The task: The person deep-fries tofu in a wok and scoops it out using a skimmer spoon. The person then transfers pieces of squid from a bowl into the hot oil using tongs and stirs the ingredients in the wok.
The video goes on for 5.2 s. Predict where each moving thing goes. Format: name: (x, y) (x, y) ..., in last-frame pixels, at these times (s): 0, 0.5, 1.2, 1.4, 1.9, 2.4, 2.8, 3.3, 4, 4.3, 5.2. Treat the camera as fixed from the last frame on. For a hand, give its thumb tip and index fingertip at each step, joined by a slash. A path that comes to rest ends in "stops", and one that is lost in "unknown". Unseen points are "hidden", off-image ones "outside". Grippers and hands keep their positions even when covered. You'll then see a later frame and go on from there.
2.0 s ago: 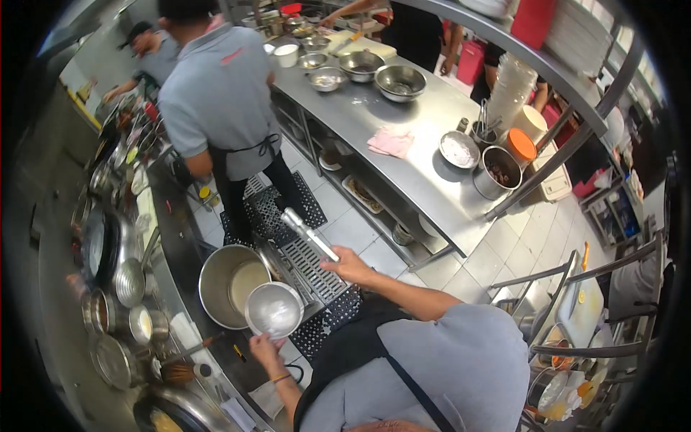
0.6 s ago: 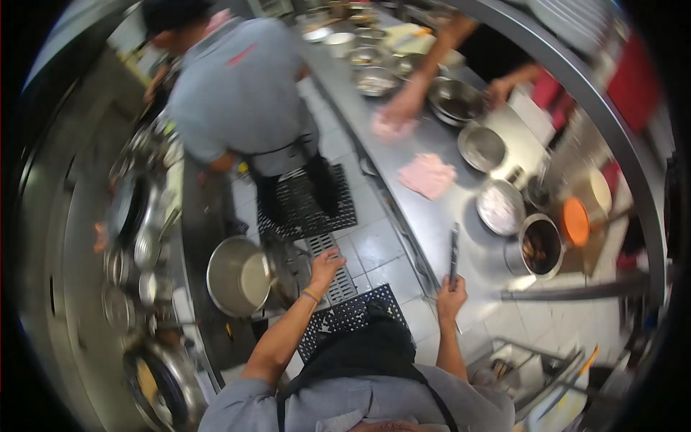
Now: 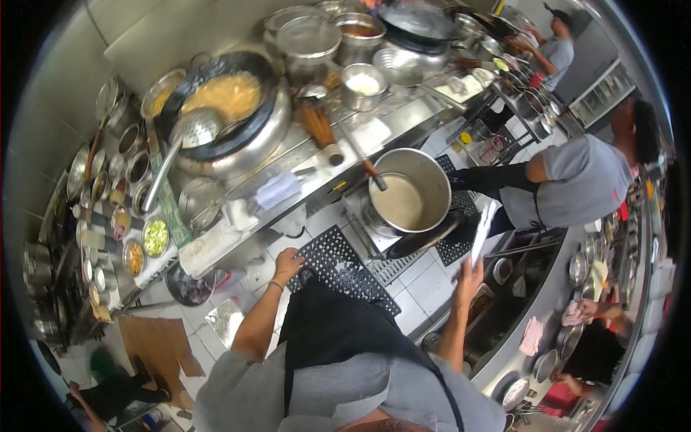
metal tongs: (483, 233) (410, 89) (335, 1) (322, 3) (365, 32) (425, 85) (364, 228) (365, 205) hidden hidden hidden
fine mesh strainer with long handle: (309, 38) (309, 38) (309, 38) (309, 38) (309, 38) (309, 38) (309, 38) (309, 38) (309, 38) outside (201, 82)
left hand: (303, 260)/(297, 253) (251, 304)/(248, 303) (272, 221)/(269, 221) (272, 205)/(268, 206) (269, 220)/(267, 221) (258, 276)/(256, 277) (260, 276)/(259, 277) (257, 264)/(255, 266) (267, 275)/(264, 277) (271, 272)/(270, 272) (265, 265)/(264, 266)
right hand: (468, 260)/(473, 252) (416, 108)/(418, 103) (338, 5)/(344, 5) (326, 10)/(331, 9) (335, 8)/(342, 9) (423, 111)/(429, 116) (384, 261)/(392, 260) (373, 226)/(377, 222) (342, 66)/(334, 66) (325, 39)/(320, 31) (271, 110)/(263, 105)

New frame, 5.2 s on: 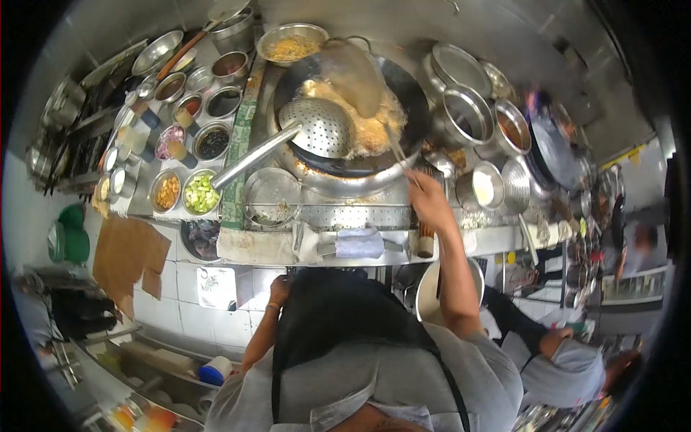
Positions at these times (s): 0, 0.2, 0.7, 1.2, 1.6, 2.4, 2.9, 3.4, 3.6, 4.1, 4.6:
fine mesh strainer with long handle: (352, 78) (334, 55) (387, 78) (376, 103) (383, 97) (374, 100) (388, 102) (398, 105) (398, 105) (382, 94) (393, 102)
perforated steel skimmer spoon: (316, 127) (316, 127) (316, 127) (316, 127) (321, 130) (334, 124) (330, 105) (344, 120) (346, 122) (350, 102) (346, 113)
fried tofu pieces: hidden hidden hidden hidden hidden hidden (346, 134) (366, 137) (365, 140) (355, 127) (362, 136)
left hand: (293, 281)/(290, 279) (298, 280)/(296, 278) (308, 292)/(306, 290) (239, 180)/(234, 157) (247, 180)/(247, 159) (250, 170)/(250, 151) (274, 165)/(271, 170) (301, 182)/(303, 186) (303, 181)/(302, 185) (283, 177)/(279, 170) (302, 179)/(295, 182)
right hand: (413, 184)/(407, 169) (400, 177)/(396, 161) (436, 215)/(432, 198) (434, 236)/(433, 218) (429, 244)/(429, 226) (417, 226)/(414, 210) (421, 226)/(418, 214) (400, 239)/(402, 220) (389, 236)/(393, 217) (420, 219)/(420, 203) (405, 231)/(406, 215)

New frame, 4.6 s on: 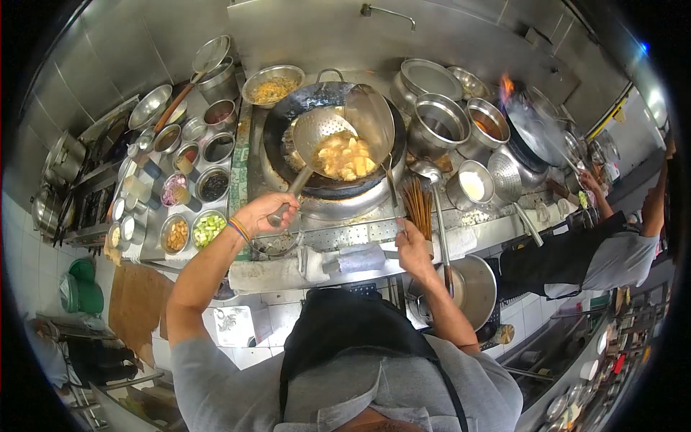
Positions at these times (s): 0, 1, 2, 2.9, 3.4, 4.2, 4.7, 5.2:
fine mesh strainer with long handle: (369, 122) (379, 98) (342, 110) (311, 123) (329, 117) (326, 128) (343, 107) (355, 71)
perforated steel skimmer spoon: (328, 139) (324, 128) (266, 227) stops
fried tofu pieces: (345, 158) (330, 130) (270, 229) stops
left hand: (297, 202)/(291, 206) (297, 220)/(304, 218) (278, 307)/(281, 308) (215, 276)/(212, 272) (211, 274)/(210, 270) (361, 192)/(356, 189) (352, 190)/(344, 192) (353, 190)/(345, 192)
right hand: (399, 236)/(398, 221) (406, 230)/(406, 214) (384, 193)/(378, 183) (388, 203)/(381, 188) (405, 201)/(397, 184) (398, 212)/(390, 197) (399, 210)/(395, 199) (390, 186)/(388, 176)

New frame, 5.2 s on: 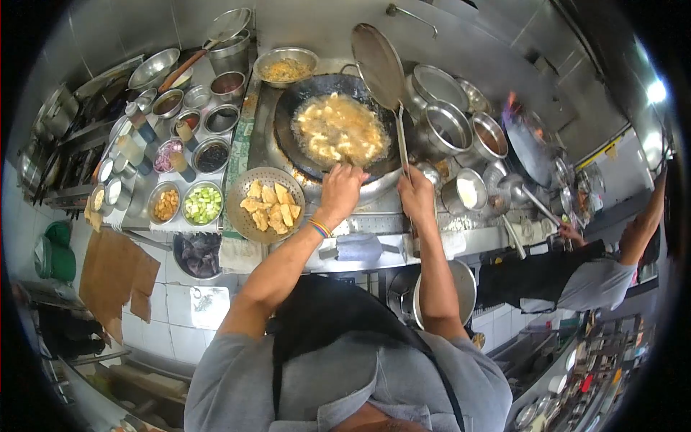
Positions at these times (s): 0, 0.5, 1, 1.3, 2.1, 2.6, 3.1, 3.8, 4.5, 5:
fine mesh strainer with long handle: (378, 66) (337, 102) (364, 101) (332, 115) (454, 122) stops
perforated steel skimmer spoon: (266, 204) (266, 204) (266, 204) (266, 204) (266, 204) (267, 205) (263, 195) (490, 386) outside outside
fried tofu pieces: (271, 206) (271, 206) (271, 206) (271, 206) (271, 206) (273, 207) (272, 204) (491, 401) outside outside
left hand: (367, 177)/(358, 179) (357, 198)/(357, 181) (208, 330)/(208, 335) (273, 342)/(275, 345) (266, 353)/(264, 352) (274, 276)/(281, 279) (261, 305)/(266, 296) (447, 428)/(449, 425) outside outside
right hand: (402, 180)/(401, 170) (391, 185)/(388, 181) (411, 201)/(408, 185) (398, 207)/(395, 195) (458, 199)/(439, 193) (380, 309)/(372, 304) (370, 340)/(366, 335) outside outside outside

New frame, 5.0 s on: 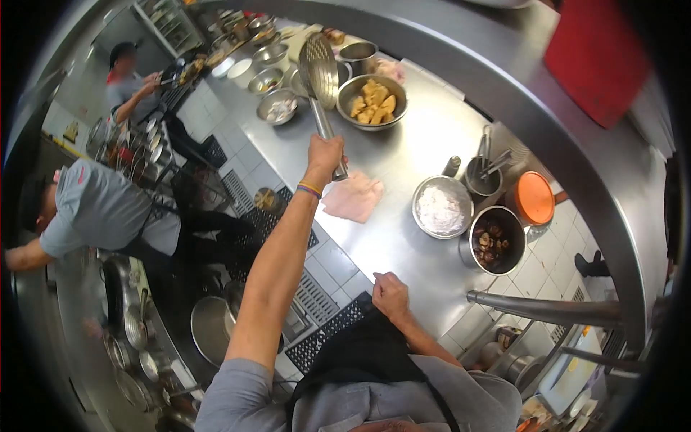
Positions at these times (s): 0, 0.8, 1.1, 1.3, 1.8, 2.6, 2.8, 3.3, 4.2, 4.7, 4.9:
fine mesh strainer with long handle: (134, 389) (134, 389) (134, 389) (134, 389) (134, 389) (134, 389) (129, 392) outside outside stops
perforated steel skimmer spoon: (318, 70) (182, 384) outside outside outside outside stops
left hand: (340, 141)/(336, 145) outside outside outside outside outside outside (342, 431)/(341, 431) outside outside outside
right hand: (379, 282)/(376, 276) (335, 310)/(330, 305) (265, 402)/(260, 401) (261, 426)/(257, 426) outside (149, 405)/(152, 408) (154, 412)/(153, 411) outside outside stops

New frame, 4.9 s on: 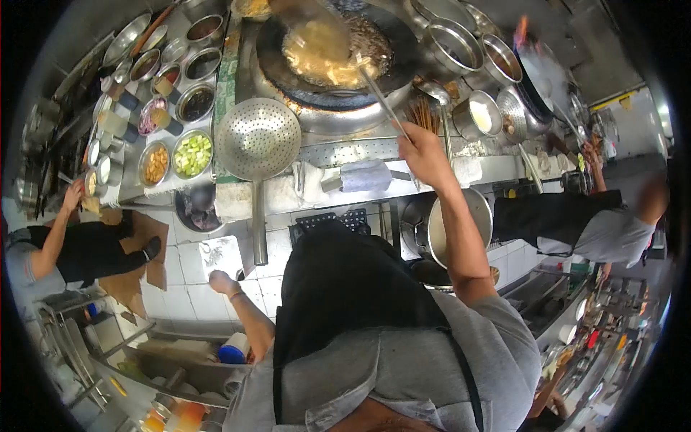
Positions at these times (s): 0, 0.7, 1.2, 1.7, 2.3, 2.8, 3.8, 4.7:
fine mesh strainer with long handle: (315, 30) outside outside (345, 16) outside (333, 10) outside (369, 53)
left hand: (214, 268)/(217, 268) (367, 92)/(357, 92) (365, 97)/(352, 100) (366, 96)/(358, 97) (328, 144)/(337, 133) unknown
right hand: (401, 136)/(396, 122) (425, 142)/(423, 123) (422, 128)/(420, 113) (403, 108)/(398, 98) (411, 115)/(405, 102) (398, 121)/(394, 110) (425, 129)/(420, 117) (399, 113)/(395, 110)

